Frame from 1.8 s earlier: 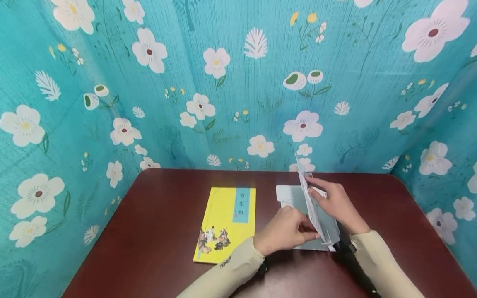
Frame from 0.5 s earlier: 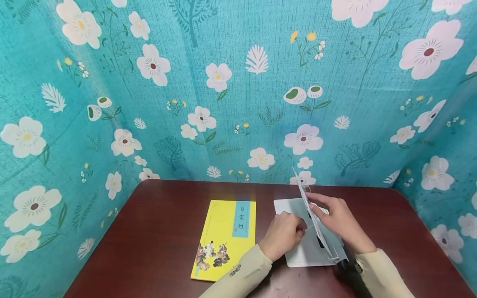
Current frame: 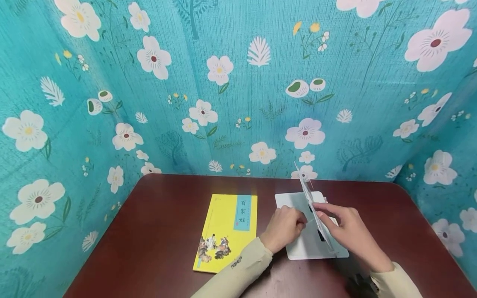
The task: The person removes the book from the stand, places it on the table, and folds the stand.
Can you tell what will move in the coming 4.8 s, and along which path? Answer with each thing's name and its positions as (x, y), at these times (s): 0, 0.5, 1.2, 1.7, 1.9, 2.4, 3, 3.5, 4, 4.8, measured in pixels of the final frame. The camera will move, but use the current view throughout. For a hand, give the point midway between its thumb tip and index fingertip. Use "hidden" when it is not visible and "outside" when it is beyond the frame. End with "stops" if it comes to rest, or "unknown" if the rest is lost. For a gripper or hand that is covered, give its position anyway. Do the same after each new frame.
white folding book stand: (314, 220) (313, 220) (312, 222) (313, 221) (315, 221) (320, 219) (324, 219) (326, 220) (324, 219) (321, 219)
left hand: (310, 224) (309, 223) (310, 227) (309, 227) (309, 227) (304, 226) (299, 231) stops
right hand: (318, 211) (324, 225) (325, 237) (325, 236) (328, 235) (345, 229) (357, 228) (363, 228) (360, 229) (349, 230)

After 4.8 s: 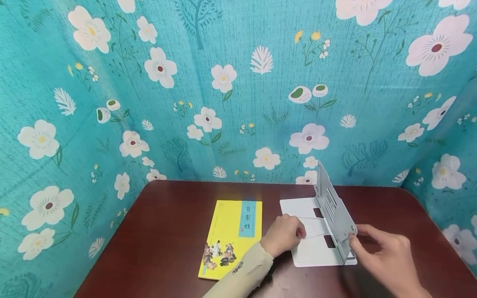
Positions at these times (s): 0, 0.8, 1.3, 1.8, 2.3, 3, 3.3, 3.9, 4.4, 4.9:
white folding book stand: (326, 223) (322, 223) (318, 224) (314, 222) (309, 223) (313, 228) stops
left hand: (304, 236) (305, 217) (302, 202) (300, 196) (288, 201) (280, 214) (279, 218) (278, 220) (277, 215) (277, 214)
right hand: (355, 235) (345, 235) (334, 237) (321, 242) (305, 248) (303, 254) (307, 254) (319, 256) (326, 260) (326, 257)

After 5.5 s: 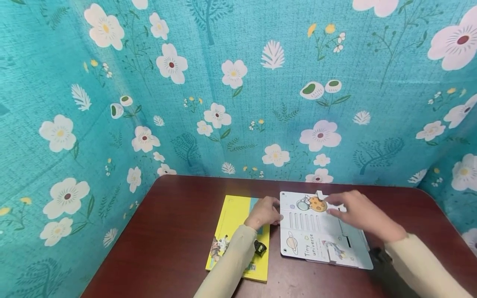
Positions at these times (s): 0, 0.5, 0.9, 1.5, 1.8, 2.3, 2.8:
right hand: (330, 209) (324, 193) (322, 198) (336, 199) (355, 217) (355, 225) (349, 228)

